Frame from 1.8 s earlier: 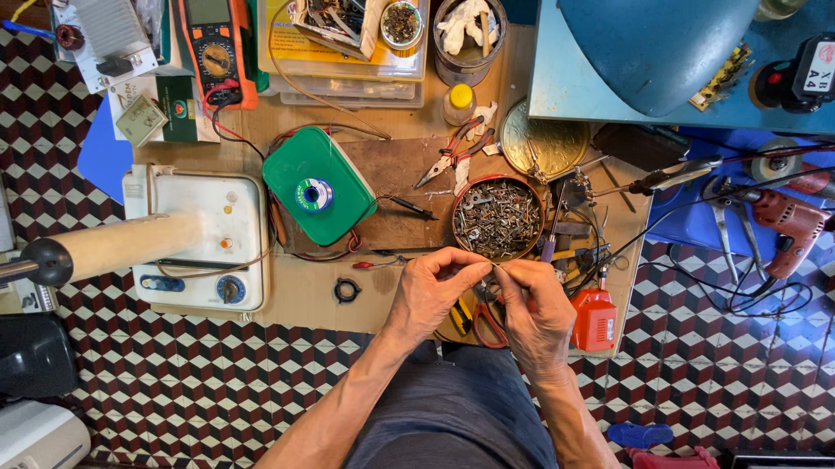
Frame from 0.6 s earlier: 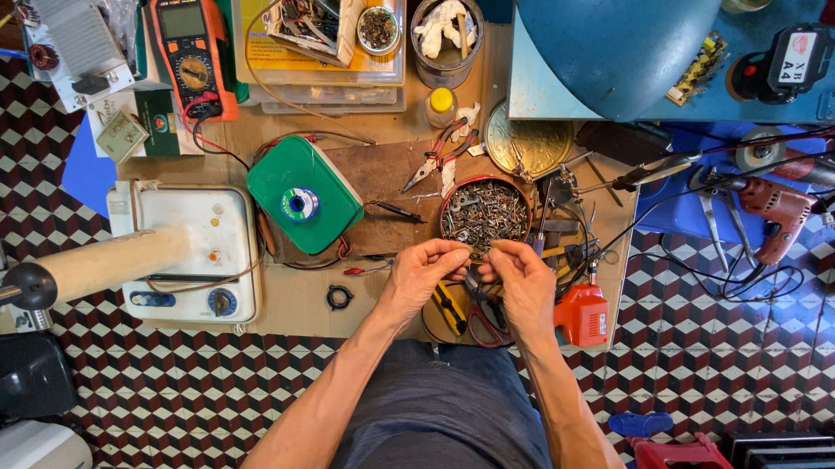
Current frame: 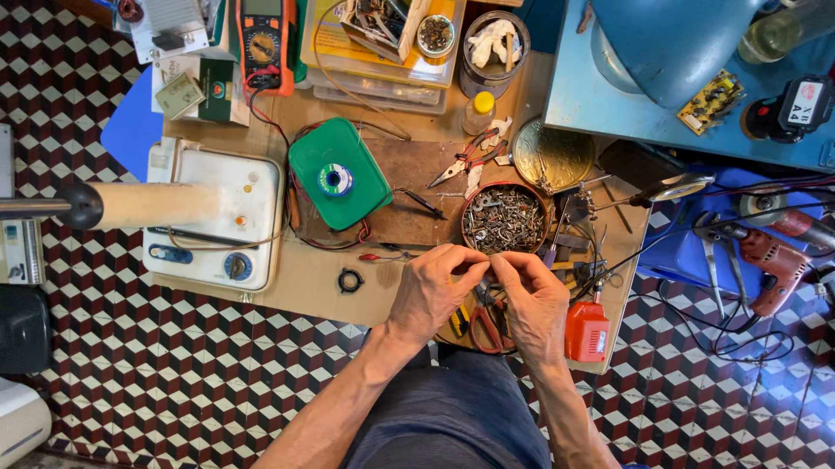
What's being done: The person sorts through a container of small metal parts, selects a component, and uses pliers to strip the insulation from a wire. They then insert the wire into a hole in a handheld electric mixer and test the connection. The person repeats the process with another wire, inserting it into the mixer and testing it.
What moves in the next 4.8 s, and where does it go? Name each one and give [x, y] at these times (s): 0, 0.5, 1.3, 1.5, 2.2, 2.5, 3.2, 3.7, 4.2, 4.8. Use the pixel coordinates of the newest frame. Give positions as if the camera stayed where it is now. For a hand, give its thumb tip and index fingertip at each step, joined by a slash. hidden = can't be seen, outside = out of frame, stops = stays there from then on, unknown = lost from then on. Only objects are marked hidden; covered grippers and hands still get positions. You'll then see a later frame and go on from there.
short thin metal wire pin: [489, 261] [448, 294] [336, 323] [324, 311] [346, 312] [406, 320] [449, 291] [373, 240] [370, 216] [406, 262]
red-handled needle-nose pliers: [467, 159] [467, 159] [467, 159] [467, 159] [467, 159] [467, 159] [467, 159] [456, 158] [482, 242] [474, 297]
left hand: [483, 269]/[479, 257] [434, 299]/[444, 301] [325, 327]/[335, 324] [311, 315]/[320, 312] [339, 320]/[348, 319] [394, 324]/[399, 322] [434, 293]/[440, 289] [357, 250]/[371, 249] [355, 224]/[366, 221] [400, 269]/[393, 258]
right hand: [500, 264]/[495, 258] [454, 299]/[453, 296] [459, 334]/[491, 318] [441, 337]/[461, 316] [518, 354]/[539, 350] [555, 349]/[558, 346] [552, 263]/[558, 254] [455, 169]/[446, 155] [478, 231]/[453, 195] [446, 308]/[439, 298]

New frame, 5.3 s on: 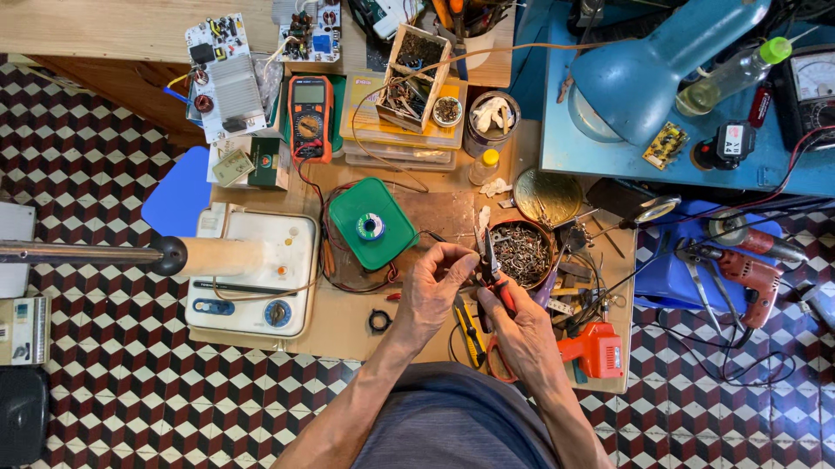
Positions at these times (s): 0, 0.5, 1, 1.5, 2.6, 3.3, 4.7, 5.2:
short thin metal wire pin: [480, 257] [476, 253] [480, 261] [476, 261] [469, 258] stops
red-handled needle-nose pliers: [496, 281] [497, 284] [495, 290] [495, 293] [483, 296] [482, 299] [479, 299] [474, 300]
left hand: [472, 261]/[473, 260] [473, 258]/[470, 259] [475, 265]/[476, 265] [469, 266]/[475, 269] [462, 265]/[474, 265] [458, 265]/[471, 269] [453, 264]/[465, 272] [451, 261]/[464, 270]
right hand: [483, 294]/[480, 275] [489, 304]/[490, 271] [486, 306]/[487, 289] [484, 308]/[480, 294] [471, 305]/[465, 317] [469, 303]/[468, 326] [464, 302]/[461, 320] [462, 306]/[453, 335]

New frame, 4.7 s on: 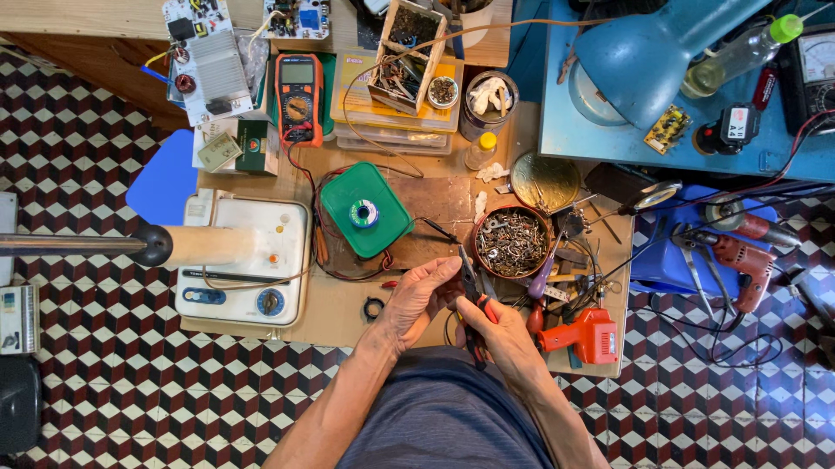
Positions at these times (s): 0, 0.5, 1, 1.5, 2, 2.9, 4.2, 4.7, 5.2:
short thin metal wire pin: [462, 257] [460, 255] [453, 267] [432, 271] [397, 275] [305, 375] outside outside outside
red-handled needle-nose pliers: [476, 296] [472, 297] [465, 305] [449, 308] [447, 313] hidden hidden [138, 445] [138, 445]
cream stand fan without blades: [196, 245] [196, 245] [196, 245] [196, 245] [196, 245] [196, 245] [196, 245] [180, 92] [142, 30]
left hand: [451, 262]/[463, 269] [449, 258]/[461, 267] [449, 270]/[454, 280] [431, 272]/[439, 282] [389, 272]/[396, 279] [288, 390]/[304, 380] outside outside outside
right hand: [462, 301]/[458, 319] [460, 305]/[451, 334] [452, 310]/[453, 339] [440, 319]/[454, 345] [441, 323]/[449, 334] [315, 383]/[312, 370] outside outside outside

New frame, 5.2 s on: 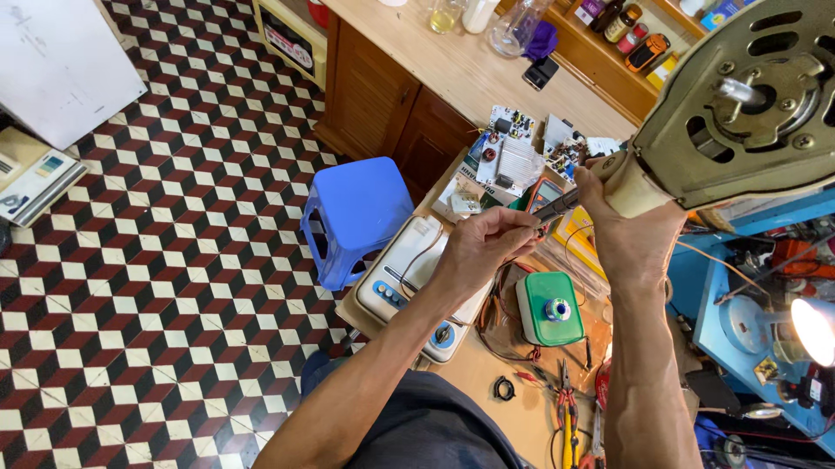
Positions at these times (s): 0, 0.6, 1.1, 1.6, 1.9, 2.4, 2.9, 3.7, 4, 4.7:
short thin metal wire pin: [539, 225] [551, 211] [547, 206] [547, 198] [548, 198] [541, 189] [549, 182] hidden hidden hidden
cream stand fan without blades: [639, 182] [635, 168] [629, 165] [627, 166] [625, 167] [620, 165] [620, 168] [624, 183] [622, 186] [615, 183]
left hand: [526, 230]/[534, 224] [549, 219]/[545, 204] [555, 217]/[543, 196] [561, 208]/[545, 186] [564, 208]/[550, 190] [555, 205]/[547, 187] [559, 200]/[551, 188] [555, 209]/[559, 187] [550, 207]/[556, 185] [557, 208]/[560, 190]
right hand: [581, 172]/[598, 169] [584, 160]/[601, 168] [575, 164]/[597, 167] [570, 166]/[589, 172] [569, 165]/[587, 172] [565, 164]/[592, 167] [563, 172]/[590, 151] [565, 174]/[589, 153] [562, 176]/[587, 157] [562, 158]/[586, 167]

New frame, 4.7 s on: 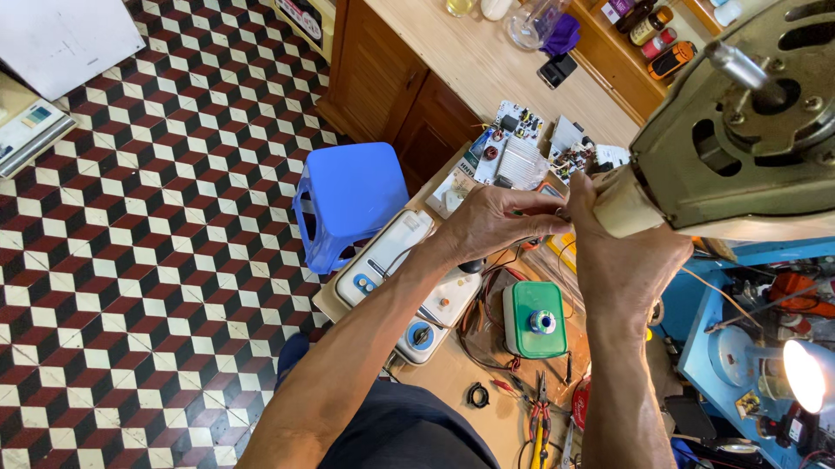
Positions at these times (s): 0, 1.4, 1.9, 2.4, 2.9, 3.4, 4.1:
cream stand fan without blades: [629, 202] [617, 215] [618, 216] [621, 216] [620, 216] [636, 225] [647, 224]
left hand: [562, 231]/[568, 209] [546, 230]/[562, 204] [542, 229]/[559, 205] [539, 230]/[558, 203] [538, 229]/[559, 202] [546, 233]/[559, 208] [553, 235]/[566, 218]
right hand: [574, 177]/[601, 189] [561, 198]/[586, 196] [562, 195]/[583, 195] [562, 195]/[587, 195] [563, 198]/[589, 196] [567, 212]/[604, 179] [577, 204]/[619, 178]

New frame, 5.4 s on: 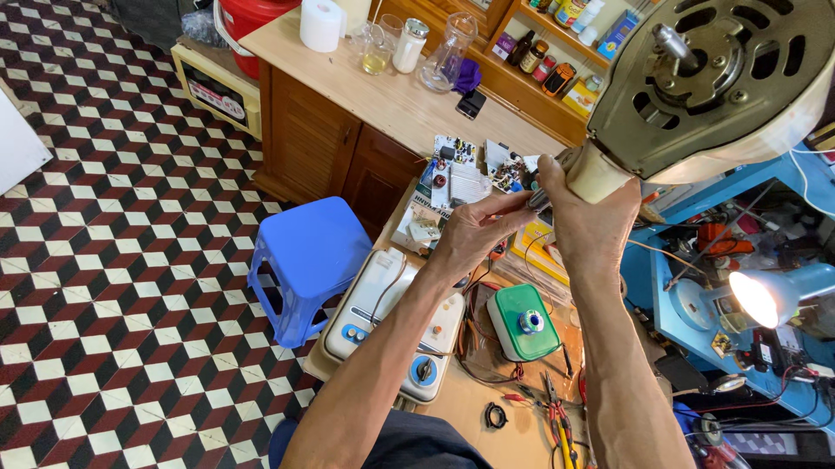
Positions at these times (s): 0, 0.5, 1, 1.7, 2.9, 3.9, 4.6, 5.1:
left hand: [526, 219]/[534, 195] [524, 222]/[531, 206] [531, 221]/[537, 204] [530, 224]/[533, 202] [516, 216]/[520, 189] [549, 230]/[543, 215] [556, 223]/[550, 208] [554, 215]/[545, 206]
right hand: [545, 161]/[563, 168] [542, 172]/[568, 178] [549, 162]/[576, 169] [548, 155]/[572, 173] [532, 197]/[542, 174] [553, 202]/[570, 175] [548, 176]/[579, 155] [551, 179]/[577, 165]

